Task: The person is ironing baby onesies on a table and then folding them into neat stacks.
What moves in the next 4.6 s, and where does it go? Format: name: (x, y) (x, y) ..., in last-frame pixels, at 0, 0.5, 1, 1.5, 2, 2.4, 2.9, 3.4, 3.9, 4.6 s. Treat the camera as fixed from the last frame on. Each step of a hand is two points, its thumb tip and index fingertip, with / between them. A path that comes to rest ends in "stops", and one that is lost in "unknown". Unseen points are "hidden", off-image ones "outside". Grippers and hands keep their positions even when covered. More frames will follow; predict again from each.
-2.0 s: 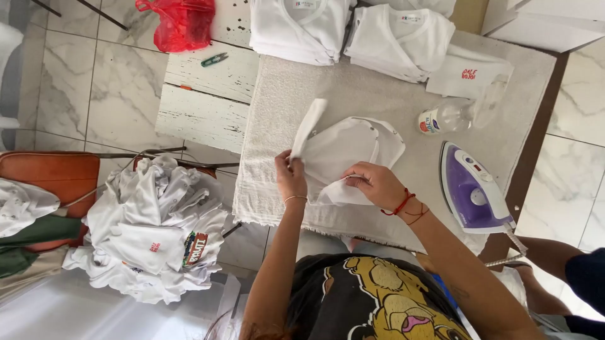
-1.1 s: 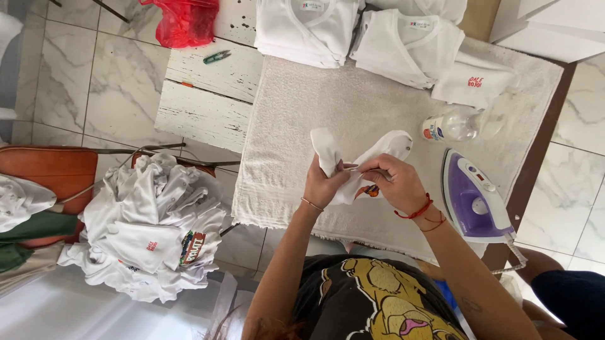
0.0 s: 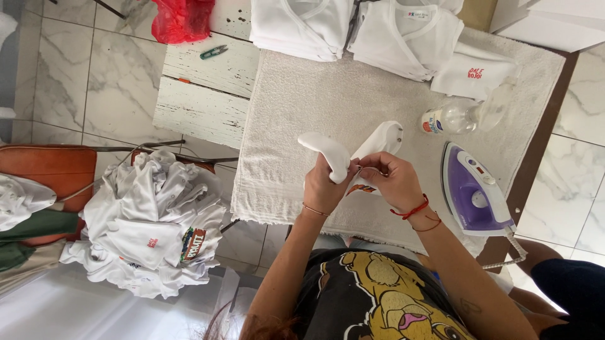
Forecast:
white baby onesie with teddy bear print: (355, 159) (355, 162) (356, 161) (356, 162) (359, 159) (402, 197) (340, 171) (343, 158) stops
left hand: (354, 169)/(335, 165) (356, 172)/(334, 168) (362, 177)/(339, 169) (365, 180)/(344, 162) (389, 201)/(371, 179) (337, 231)/(337, 218) (309, 130)/(302, 123) (327, 224)/(328, 217) (325, 182)/(325, 176) (330, 208)/(326, 207)
right hand: (358, 171)/(358, 162) (362, 173)/(357, 169) (364, 174)/(357, 172) (371, 175)/(366, 174) (374, 194)/(372, 183) (449, 224)/(466, 211) (418, 137)/(433, 141) (343, 227)/(345, 219) (345, 210)/(345, 210) (344, 207)/(346, 208)

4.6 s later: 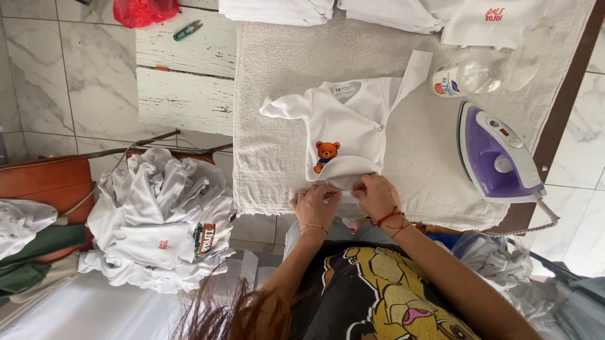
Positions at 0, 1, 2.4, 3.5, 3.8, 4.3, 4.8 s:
white baby onesie with teddy bear print: (347, 135) (347, 140) (405, 121) (359, 139) stops
purple and white iron: (497, 154) (497, 154) (497, 154) (491, 160) (468, 181) (289, 181) (309, 154)
left hand: (338, 194)/(334, 192) (279, 143)/(268, 143) (216, 143)/(198, 133) (341, 201)/(331, 169) (285, 198)/(255, 175) (232, 217)/(214, 204) (227, 197)/(227, 191)
right hand: (354, 189)/(356, 190) (414, 129)/(421, 131) outside (493, 159)/(532, 146) (457, 183)/(480, 158) (281, 203)/(266, 183) (296, 175)/(289, 149)

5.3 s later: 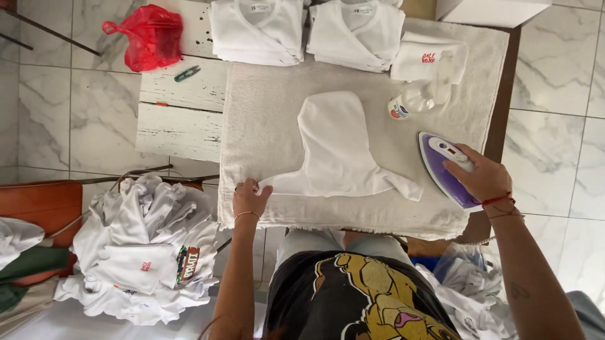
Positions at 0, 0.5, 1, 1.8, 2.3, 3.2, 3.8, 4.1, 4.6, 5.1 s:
white baby onesie with teddy bear print: (335, 151) (343, 146) (344, 143) (341, 138) (342, 138) (340, 152) (341, 158) (346, 158) (345, 152) (343, 154)
left hand: (269, 189)/(259, 188) (357, 200)/(345, 182) (355, 180)/(357, 178) (339, 194)/(344, 184) (337, 177)/(326, 174) (328, 198)/(302, 183) (315, 134)/(305, 126) (309, 151)/(311, 147) (306, 131)/(300, 133) (315, 143)/(308, 133)
right hand: (448, 163)/(456, 148) (401, 190)/(410, 178) (404, 172)/(411, 172) (366, 193)/(362, 169) (372, 187)/(368, 184) (361, 195)/(375, 190) (343, 126)/(348, 118) (364, 147)/(362, 141) (358, 120)/(364, 116) (340, 139)/(348, 128)

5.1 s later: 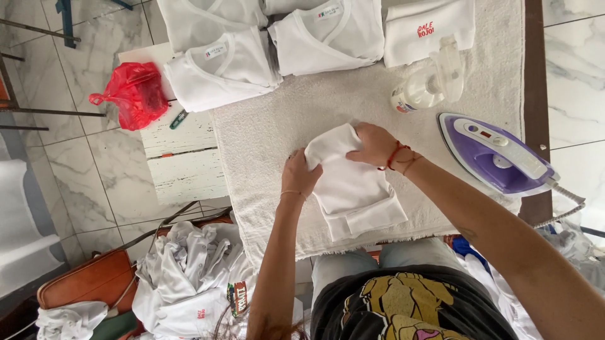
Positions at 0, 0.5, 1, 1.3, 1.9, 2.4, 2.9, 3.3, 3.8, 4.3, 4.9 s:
white baby onesie with teddy bear print: (352, 181) (361, 196) (358, 197) (355, 202) (353, 184) (346, 180) (341, 190) (293, 126) outside (17, 333) (17, 333)
left hand: (320, 167)/(310, 157) (307, 182)/(318, 185) (341, 217)/(335, 189) (347, 241)/(346, 232) (329, 182)/(306, 174) (331, 182)/(331, 165) (330, 190)/(309, 193) (303, 103)/(282, 104) (299, 112)/(282, 83) (285, 265)/(277, 253) (201, 327)/(189, 335)
right hand: (346, 157)/(352, 140) (378, 169)/(370, 167) (384, 196)/(368, 185) (395, 228)/(382, 221) (380, 168)/(383, 164) (367, 173)/(362, 155) (378, 178)/(392, 168) (362, 102)/(380, 89) outside (281, 250)/(270, 246) (299, 252)/(294, 247)

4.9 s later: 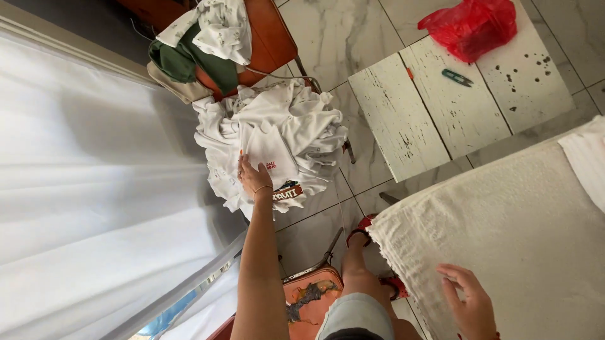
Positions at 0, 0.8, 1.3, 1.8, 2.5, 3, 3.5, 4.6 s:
white baby hat with red lettering: (268, 157) (272, 156) (409, 274) (461, 277) (459, 272) (455, 274) (443, 283) (443, 283)
white baby hat with red lettering: hidden hidden hidden (448, 258) (451, 255) (455, 259) (489, 276) (546, 322)
left hand: (259, 165)/(247, 156) (251, 136)/(248, 136) (389, 266)/(396, 266) (331, 169)/(323, 156) (340, 168)/(335, 151) (325, 254)/(324, 252) (447, 264)/(451, 262) outside/(549, 338)
right hand: (445, 281)/(439, 270) (401, 249)/(393, 240) (433, 239)/(412, 225) (478, 284)/(473, 291) (481, 278)/(479, 289) (491, 284)/(487, 282) outside outside

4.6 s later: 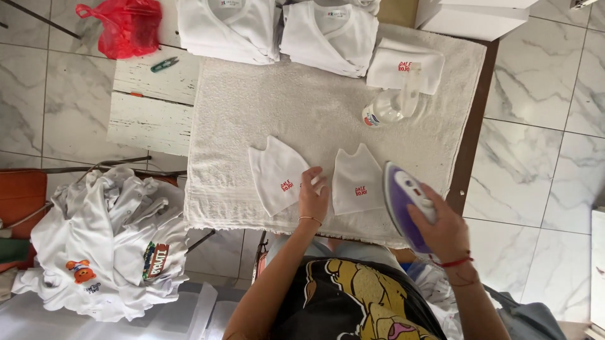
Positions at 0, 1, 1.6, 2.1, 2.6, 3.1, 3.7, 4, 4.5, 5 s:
purple and white iron: (412, 208) (434, 175) (460, 164) (460, 164) (460, 164) (402, 189) (256, 189) (242, 181) (324, 193) (390, 214)
white baby hat with red lettering: (358, 181) (363, 183) (384, 187) (430, 186) (429, 71) (409, 69) stops
white baby hat with red lettering: (280, 175) (290, 171) (290, 171) (290, 171) (289, 172) (272, 179) (245, 171) (245, 171) (253, 175) (344, 185)
left hand: (325, 191)/(319, 171) (355, 190)/(341, 187) (378, 193)/(374, 161) (391, 177)/(390, 172) (287, 209)/(288, 202) (267, 205)/(262, 203) (271, 215)/(269, 216) (246, 219)/(245, 219) (266, 182)/(254, 182) (322, 174)/(317, 157)
right hand: (405, 208)/(418, 187) (425, 175)/(440, 158) (420, 198)/(426, 167) (467, 183)/(468, 177) (444, 61)/(451, 52) (420, 191)/(439, 175) (285, 197)/(275, 176) (254, 184)/(261, 159) (325, 194)/(335, 173) (374, 184)/(387, 152)

